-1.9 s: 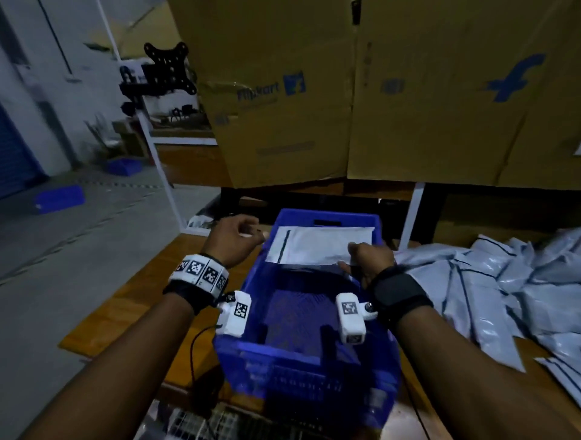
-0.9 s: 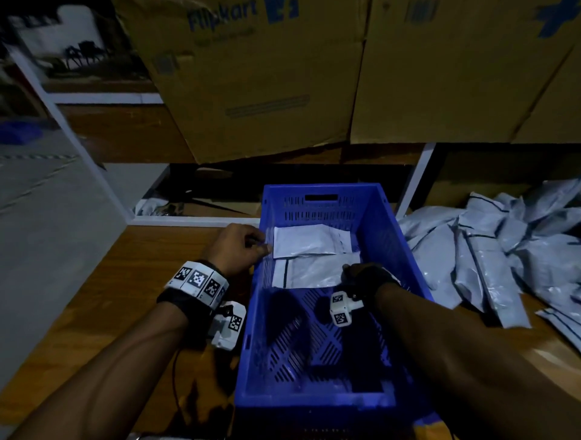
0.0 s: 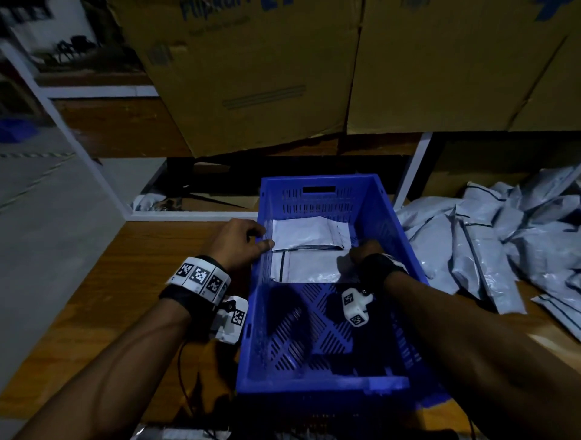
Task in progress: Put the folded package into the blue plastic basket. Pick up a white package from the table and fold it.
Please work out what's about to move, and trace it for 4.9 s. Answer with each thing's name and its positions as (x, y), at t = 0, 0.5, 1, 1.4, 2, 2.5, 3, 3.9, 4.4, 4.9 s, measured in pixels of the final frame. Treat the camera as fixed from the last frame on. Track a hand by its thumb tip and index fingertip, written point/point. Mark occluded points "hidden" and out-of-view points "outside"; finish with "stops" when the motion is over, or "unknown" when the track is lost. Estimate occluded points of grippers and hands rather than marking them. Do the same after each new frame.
glossy white package: (492, 267) (492, 267) (492, 267) (492, 267) (509, 275) outside outside outside stops
left hand: (272, 240)/(262, 229) (287, 249)/(274, 233) outside (569, 298)/(542, 293) (508, 272)/(482, 260) outside/(516, 357) outside/(560, 331) outside/(549, 336) outside/(551, 336) outside/(555, 334)
right hand: (350, 251)/(354, 252) (375, 222)/(375, 221) (573, 312)/(571, 313) (567, 305)/(564, 305) (523, 276)/(527, 283) outside outside outside outside outside/(579, 345)

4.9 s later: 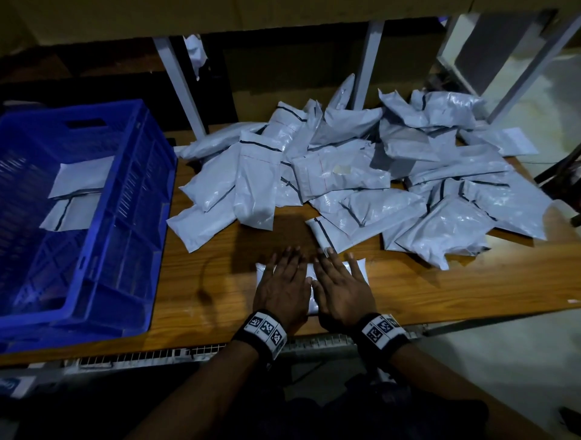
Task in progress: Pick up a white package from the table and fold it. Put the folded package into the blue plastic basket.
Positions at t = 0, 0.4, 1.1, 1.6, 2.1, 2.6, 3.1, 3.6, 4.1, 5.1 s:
glossy white package: (311, 284) (311, 284) (311, 286) (310, 273) (314, 295) (314, 292) (314, 294) (313, 292) (313, 297) outside
left hand: (310, 283)/(302, 253) (310, 280)/(302, 254) (310, 275)/(297, 257) (286, 278)/(289, 257) (305, 311)/(304, 287) (315, 302)/(306, 273) (313, 302)/(307, 274) (315, 301)/(308, 272) (301, 294)/(259, 271) outside
right hand: (316, 281)/(317, 260) (317, 281)/(317, 260) (318, 279)/(320, 255) (338, 285)/(335, 258) (329, 309)/(330, 290) (321, 298)/(323, 273) (322, 298)/(323, 273) (320, 297)/(320, 271) (335, 305)/(349, 272) outside

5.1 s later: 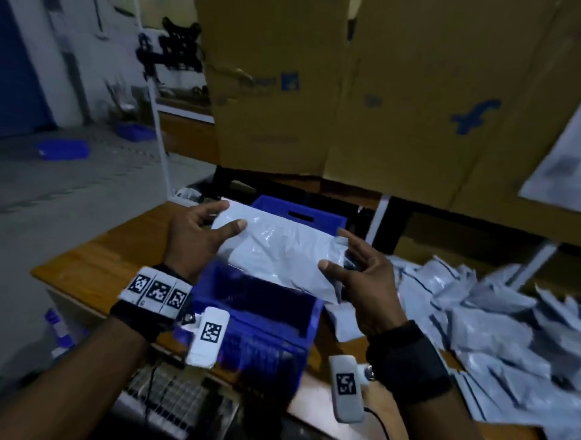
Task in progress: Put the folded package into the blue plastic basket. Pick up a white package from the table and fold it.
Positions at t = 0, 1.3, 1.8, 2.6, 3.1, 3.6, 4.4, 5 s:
glossy white package: (281, 249) (269, 265) stops
left hand: (243, 225)/(230, 207) (235, 231)/(239, 221) (239, 228)/(241, 219) (240, 229)/(239, 222) (222, 208)/(228, 204) (333, 304)/(333, 293) (501, 336)/(466, 320) (485, 325)/(469, 321)
right hand: (324, 264)/(337, 233) (295, 270)/(306, 272) (305, 265)/(311, 270) (299, 262)/(305, 262) (298, 219)/(304, 232) (404, 321)/(405, 325) (551, 385)/(547, 389) (562, 374)/(558, 378)

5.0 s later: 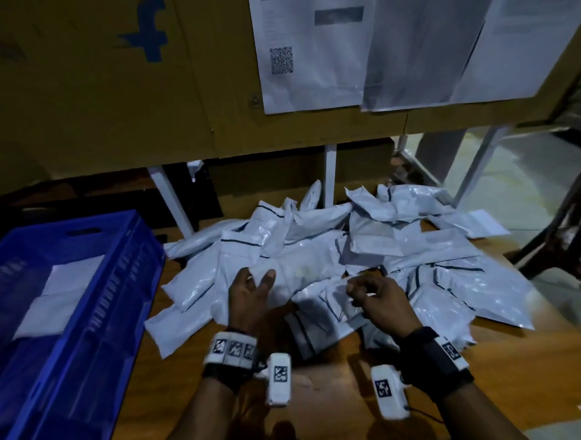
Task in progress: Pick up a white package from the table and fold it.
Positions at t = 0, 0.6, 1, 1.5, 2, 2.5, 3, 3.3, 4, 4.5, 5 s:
white package with small stain: (298, 269) (305, 401) (306, 396) (308, 393) (308, 396) (308, 398) (310, 397) (309, 397) (305, 393) (313, 399) (313, 393)
left hand: (276, 273)/(265, 275) (257, 394)/(246, 400) (262, 407)/(238, 377) (298, 419)/(281, 370) (293, 411)/(280, 370) (294, 405)/(280, 368) (293, 406)/(281, 370) (293, 407)/(283, 370) (282, 409)/(280, 372) outside/(293, 436) (314, 413)/(301, 380)
right hand: (348, 286)/(349, 289) (351, 385)/(355, 369) (352, 381)/(361, 365) (297, 407)/(303, 374) (301, 406)/(305, 372) (303, 406)/(306, 375) (302, 406)/(307, 371) (301, 405)/(305, 367) (343, 395)/(330, 374) outside/(352, 430) (319, 410)/(324, 379)

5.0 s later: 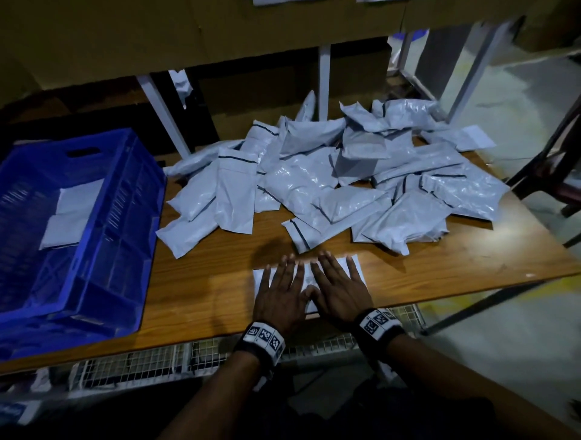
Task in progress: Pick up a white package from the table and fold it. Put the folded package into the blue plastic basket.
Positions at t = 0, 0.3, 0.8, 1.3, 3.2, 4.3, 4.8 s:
white package with small stain: (309, 283) (308, 284) (309, 285) (311, 286) (56, 173) (97, 190) (81, 191)
left hand: (309, 289)/(298, 269) (306, 290)/(301, 269) (307, 289)/(301, 266) (285, 287)/(250, 276) outside outside outside
right hand: (313, 285)/(317, 267) (313, 285)/(316, 263) (313, 282)/(315, 261) (345, 277)/(362, 257) (74, 165)/(86, 160) (113, 184)/(126, 185) (61, 195)/(80, 189)

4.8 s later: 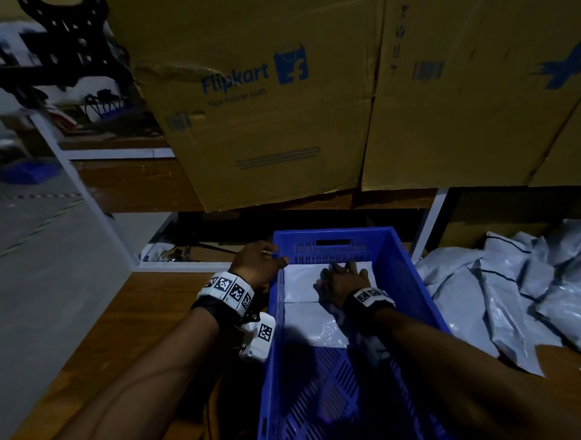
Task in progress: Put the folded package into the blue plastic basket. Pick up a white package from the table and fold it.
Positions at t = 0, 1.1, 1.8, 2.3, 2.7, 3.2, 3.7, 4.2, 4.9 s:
white package with small stain: (325, 282) (342, 290) stops
long white striped package: (508, 316) (508, 316) (508, 316) (511, 312) outside outside outside outside outside
left hand: (290, 258)/(278, 252) outside/(518, 383) outside (518, 315)/(481, 301) outside outside outside outside outside
right hand: (320, 287)/(327, 280) outside/(556, 345) outside outside outside outside outside outside outside

